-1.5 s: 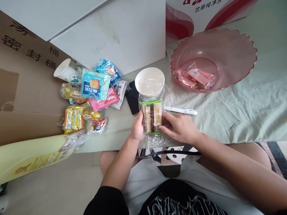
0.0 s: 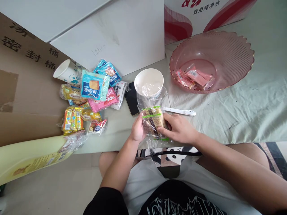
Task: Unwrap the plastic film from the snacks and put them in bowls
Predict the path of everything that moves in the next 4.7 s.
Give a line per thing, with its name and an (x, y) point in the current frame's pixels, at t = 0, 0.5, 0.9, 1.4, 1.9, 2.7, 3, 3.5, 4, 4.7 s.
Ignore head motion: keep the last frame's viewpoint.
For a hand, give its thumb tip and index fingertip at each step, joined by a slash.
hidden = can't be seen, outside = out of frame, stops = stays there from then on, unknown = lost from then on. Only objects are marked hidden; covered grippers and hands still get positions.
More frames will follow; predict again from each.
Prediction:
green-edged cracker packets: (153, 122) (157, 121) (157, 119) (162, 111) (281, 69) (206, 63) stops
clear plastic film: (152, 126) (148, 124) (146, 124) (141, 123) (146, 120) (149, 122) (154, 118) (153, 117) (160, 117) (159, 122)
left hand: (144, 111)/(151, 111) (141, 110)/(147, 109) (139, 108)/(145, 109) (135, 107)/(138, 116) (136, 108)/(137, 118) (139, 110)/(141, 122) (140, 113)/(139, 107) (159, 124)/(159, 113) (139, 117)/(149, 106) (147, 120)/(153, 109)
right hand: (157, 127)/(164, 126) (159, 126)/(164, 124) (157, 125)/(166, 123) (165, 115)/(171, 115) (228, 96)/(214, 79) (156, 132)/(153, 110) (167, 115)/(162, 112) (160, 125)/(149, 119) (174, 104)/(166, 111) (168, 107)/(163, 113)

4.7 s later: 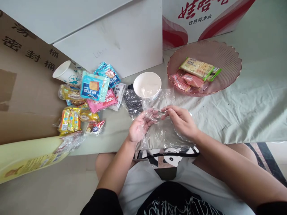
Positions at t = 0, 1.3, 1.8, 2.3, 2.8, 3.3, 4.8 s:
clear plastic film: (157, 122) (158, 125) (157, 127) (157, 128) (157, 127) (154, 123) (146, 117)
left hand: (145, 120)/(151, 110) (143, 119)/(151, 119) (143, 119)/(149, 118) (144, 118)/(148, 118) (143, 116)/(147, 118) (137, 123)/(143, 127) unknown
right hand: (166, 108)/(160, 115) (167, 110)/(163, 115) (165, 112)/(162, 117) (163, 114)/(161, 120) (164, 112)/(163, 119) (173, 102)/(168, 109) (171, 113)/(168, 102)

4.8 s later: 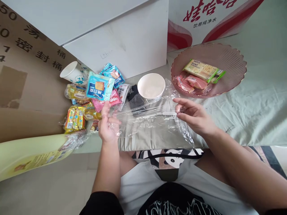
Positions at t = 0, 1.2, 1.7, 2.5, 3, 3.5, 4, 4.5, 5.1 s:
clear plastic film: (150, 117) (152, 139) (156, 127) (152, 125) (154, 128) (151, 132) (153, 132) (153, 127) (151, 125)
right hand: (175, 114)/(172, 103) (160, 143)/(158, 137) (162, 126)/(163, 126) (167, 124)/(166, 132) (160, 126)/(167, 131) (166, 130)/(164, 138) (162, 124)/(162, 117) (161, 124)/(164, 124) (168, 115)/(164, 125)

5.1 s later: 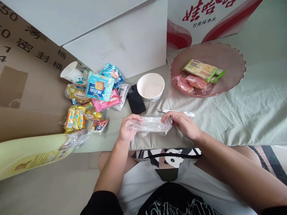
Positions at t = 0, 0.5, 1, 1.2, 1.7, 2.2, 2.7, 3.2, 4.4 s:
clear plastic film: (150, 125) (152, 125) (153, 126) (153, 126) (155, 127) stops
left hand: (134, 119)/(139, 121) (137, 117)/(137, 123) (139, 118)/(139, 125) (141, 118)/(141, 125) (145, 119)/(145, 125) (145, 119)/(145, 125) (146, 119)/(146, 125) (147, 119)/(147, 125) (148, 121)/(149, 118)
right hand: (167, 115)/(163, 124) (162, 122)/(163, 119) (162, 121)/(165, 121) (162, 121)/(164, 121) (162, 123)/(164, 123) (162, 123)/(163, 124) (162, 125)/(162, 125) (162, 125)/(162, 126) (161, 123)/(162, 124)

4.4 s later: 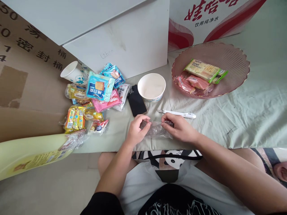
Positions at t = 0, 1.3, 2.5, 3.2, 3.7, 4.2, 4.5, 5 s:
clear plastic film: (156, 130) (147, 107) hidden (99, 79) stops
white utility knife: (179, 114) (179, 114) (171, 113) (175, 122) (182, 111) (173, 115) (173, 118) (187, 114)
light blue snack packets: (100, 87) (100, 87) (95, 80) (165, 129) (158, 109) (158, 111) (140, 103) (162, 122)
clear plastic film: hidden hidden (95, 80) (164, 129) (156, 110) (156, 111) (138, 102) (154, 123)
left hand: (149, 122)/(149, 119) (148, 108)/(146, 106) (104, 91)/(91, 71) (163, 120)/(164, 117) (162, 117)/(151, 108) (157, 114)/(150, 101) (140, 107)/(127, 94) (142, 114)/(144, 117)
right hand: (162, 124)/(163, 125) (172, 119)/(168, 118) (176, 113)/(174, 110) (167, 130)/(172, 129) (171, 117)/(168, 114) (168, 119)/(169, 130) (170, 119)/(174, 129) (172, 126)/(162, 117)

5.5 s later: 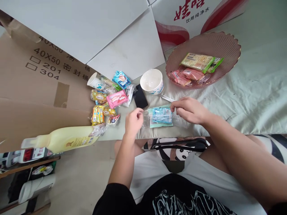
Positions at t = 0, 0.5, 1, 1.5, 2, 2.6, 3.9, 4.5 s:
light blue snack packets: (161, 116) (161, 115) (166, 116) (164, 111) (162, 115) (159, 108) (198, 48) (194, 51)
clear plastic film: (157, 117) (154, 115) (165, 131) (163, 126) (158, 129) (152, 125) (154, 120) (151, 121)
small blue snack packet: hidden hidden hidden hidden hidden hidden (184, 89) (183, 101)
left hand: (144, 115)/(148, 112) (153, 119)/(154, 122) (162, 124)/(165, 114) (157, 121)/(156, 109) (149, 112)/(148, 113) (139, 111)/(138, 114) (136, 110)/(138, 115) (136, 109)/(136, 115)
right hand: (174, 109)/(172, 114) (167, 113)/(163, 114) (170, 127)/(171, 133) (165, 122)/(155, 107) (164, 127)/(153, 112) (164, 125)/(156, 106) (193, 73)/(190, 58) (186, 99)/(181, 94)

